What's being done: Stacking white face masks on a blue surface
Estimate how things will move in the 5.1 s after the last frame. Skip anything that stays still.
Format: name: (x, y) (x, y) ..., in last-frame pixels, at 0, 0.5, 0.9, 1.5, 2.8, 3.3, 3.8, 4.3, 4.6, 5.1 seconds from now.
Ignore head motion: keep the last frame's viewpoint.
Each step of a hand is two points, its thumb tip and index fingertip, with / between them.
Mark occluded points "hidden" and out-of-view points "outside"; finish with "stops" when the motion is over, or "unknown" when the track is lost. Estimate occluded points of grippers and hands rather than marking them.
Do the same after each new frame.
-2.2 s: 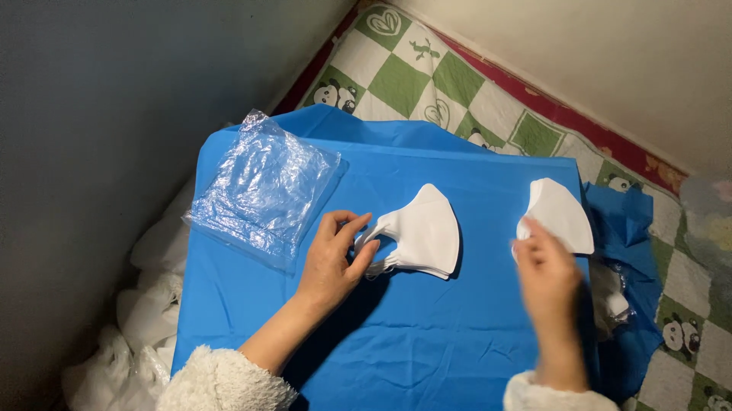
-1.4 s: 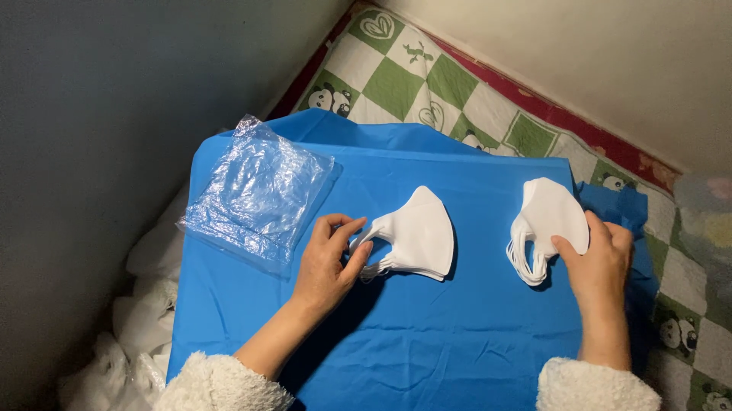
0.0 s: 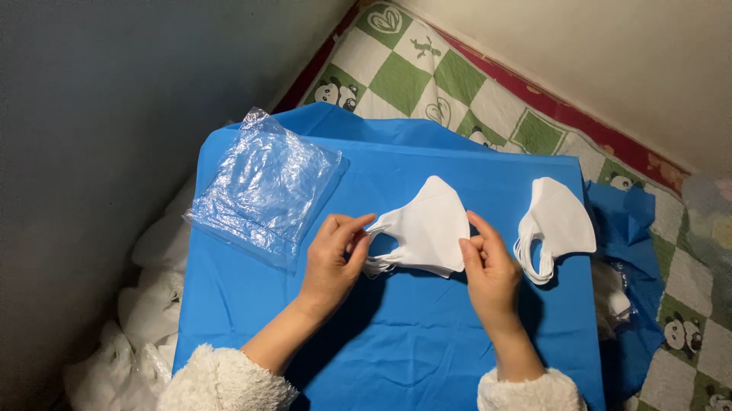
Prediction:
white face mask: (560, 217) (560, 217) (560, 217) (560, 217) (537, 228) (438, 228) (429, 229) stops
left hand: (367, 236)/(372, 214) (369, 244)/(381, 223) (364, 243)/(388, 224) (379, 246)/(378, 213) (379, 248)/(377, 218) (370, 238)/(367, 208) (375, 239)/(374, 216) (365, 246)/(384, 224) (369, 245)/(379, 221) (376, 242)/(373, 213)
right hand: (469, 241)/(472, 216) (455, 242)/(448, 220) (456, 247)/(446, 225) (527, 239)/(535, 218) (576, 251)/(585, 240) (470, 247)/(478, 222) (461, 243)/(464, 222) (455, 244)/(446, 227) (456, 243)/(449, 225) (566, 239)/(596, 211)

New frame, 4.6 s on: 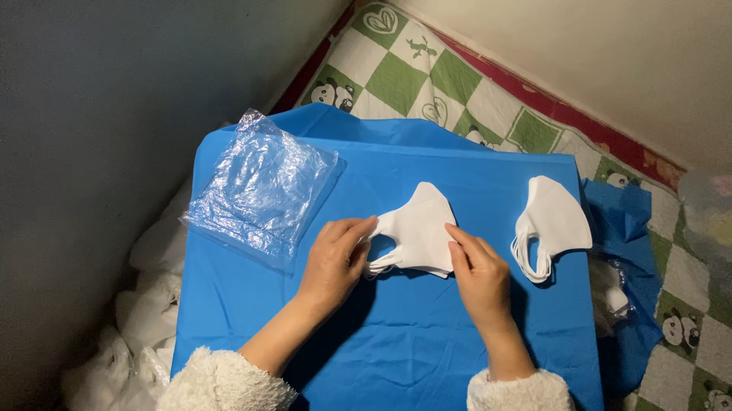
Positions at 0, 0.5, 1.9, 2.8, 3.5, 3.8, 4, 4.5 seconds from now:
white face mask: (556, 216) (556, 216) (439, 238) (423, 229) stops
left hand: (366, 245)/(375, 220) (372, 242)/(369, 213) (398, 271)/(370, 205) (368, 251)/(376, 224) (371, 248)/(371, 221) stops
right hand: (452, 242)/(445, 224) (562, 236)/(591, 209) (472, 268)/(479, 235) (454, 244)/(451, 219) (481, 244)/(479, 224) (561, 237)/(584, 211) (559, 238)/(603, 207) (558, 238)/(603, 207)

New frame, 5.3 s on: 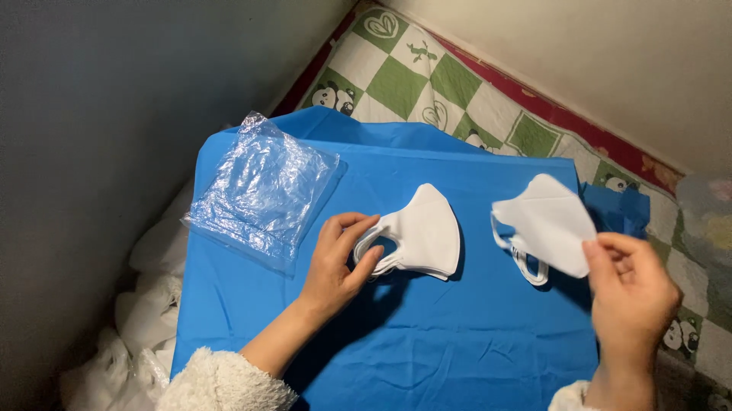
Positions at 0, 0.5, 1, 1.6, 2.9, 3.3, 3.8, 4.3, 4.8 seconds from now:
white face mask: (549, 224) (441, 229) (428, 231) (425, 230) (425, 230) (425, 230) hidden hidden hidden
white face mask: hidden (554, 218) (554, 218) (554, 218) (554, 216) (560, 218) (441, 240) (427, 230) (420, 232)
left hand: (377, 248)/(375, 218) (368, 242)/(370, 216) (370, 245)/(375, 225) (361, 249)/(378, 225) (371, 244)/(373, 218) (374, 244)/(370, 212) (393, 275)/(368, 210) (365, 240)/(371, 215) (362, 245)/(374, 224)
right hand: (589, 244)/(600, 238) (477, 249)/(482, 235) (459, 240)/(455, 224) (455, 245)/(444, 229) (554, 236)/(587, 213) (596, 233)/(602, 228) (480, 265)/(487, 243) (462, 243)/(465, 222) (451, 246)/(441, 230)

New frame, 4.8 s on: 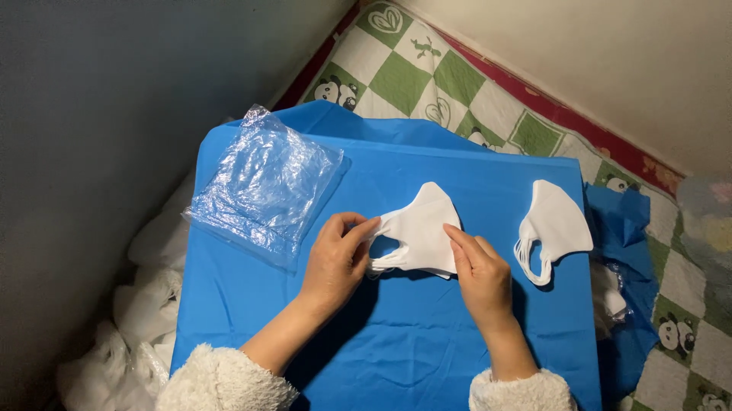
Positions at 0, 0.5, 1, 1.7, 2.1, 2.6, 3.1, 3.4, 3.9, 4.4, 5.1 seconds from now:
white face mask: (557, 219) (557, 219) (557, 219) (565, 218) (496, 233) (436, 230) (448, 223) (432, 226) stops
left hand: (365, 241)/(378, 221) (377, 242)/(373, 213) (374, 239)/(371, 213) (374, 239)/(370, 210) (384, 265)/(376, 208) (383, 250)/(368, 200) (370, 236)/(371, 209) (373, 239)/(377, 215) (367, 239)/(384, 213) (368, 239)/(387, 220) (378, 244)/(382, 212)
right hand: (455, 244)/(445, 227) (513, 234)/(517, 216) (559, 239)/(600, 212) (597, 239)/(603, 233) (531, 264)/(555, 237) (475, 250)/(486, 226) (481, 246)/(497, 222) (463, 246)/(472, 223) (455, 243)/(448, 224) (457, 245)/(452, 226) (482, 244)/(482, 224)

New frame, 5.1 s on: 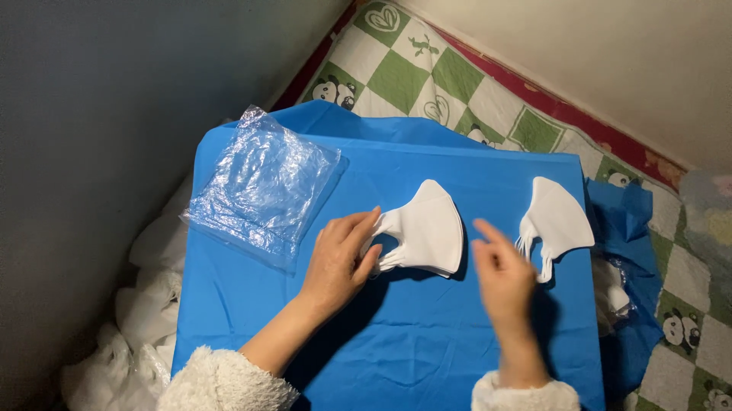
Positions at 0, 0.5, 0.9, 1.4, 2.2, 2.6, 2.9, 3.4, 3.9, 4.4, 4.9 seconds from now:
white face mask: (558, 215) (558, 215) (557, 214) (570, 214) (440, 227) (431, 227) stops
left hand: (375, 245)/(379, 212) (370, 239)/(361, 202) (370, 239)/(362, 203) (371, 238)/(362, 203) (366, 237)/(369, 211) (371, 242)/(377, 219) (363, 243)/(381, 217) (372, 245)/(372, 211) stops
right hand: (481, 243)/(480, 222) (560, 230)/(597, 198) (559, 232)/(595, 201) (599, 232)/(603, 222) (474, 244)/(488, 211) (462, 242)/(468, 216) (454, 244)/(449, 222) (475, 245)/(477, 220) (565, 237)/(600, 201) (564, 237)/(598, 200) (567, 234)/(590, 206)

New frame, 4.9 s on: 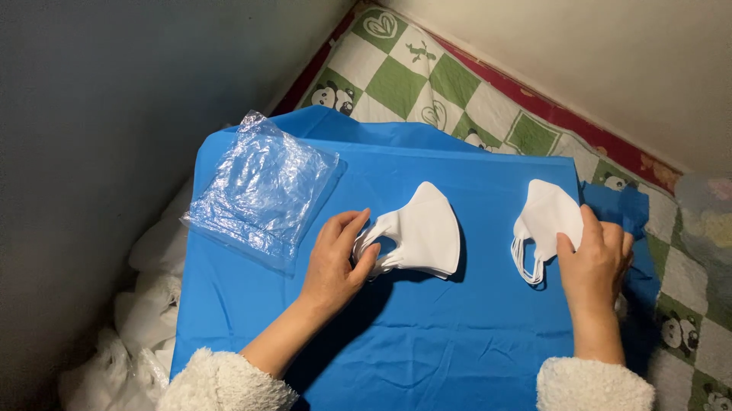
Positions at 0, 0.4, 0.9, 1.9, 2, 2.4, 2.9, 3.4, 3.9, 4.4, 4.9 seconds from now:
white face mask: (551, 216) (551, 216) (549, 216) (439, 242) (437, 241) (439, 238) (427, 231) stops
left hand: (373, 246)/(368, 212) (374, 246)/(368, 210) (374, 246)/(367, 211) (387, 261)/(378, 220) (377, 253)/(372, 215) (369, 245)/(372, 223) (371, 251)/(376, 226) (366, 244)/(382, 226) (377, 249)/(374, 212) stops
right hand: (563, 236)/(585, 208) (564, 237)/(586, 210) (566, 236)/(582, 214) (481, 262)/(488, 253) (478, 260)/(482, 249) (478, 255)/(483, 245) (465, 247)/(469, 224) (458, 245)/(449, 226) (520, 237)/(522, 221) (563, 238)/(589, 204) (573, 238)/(590, 206)

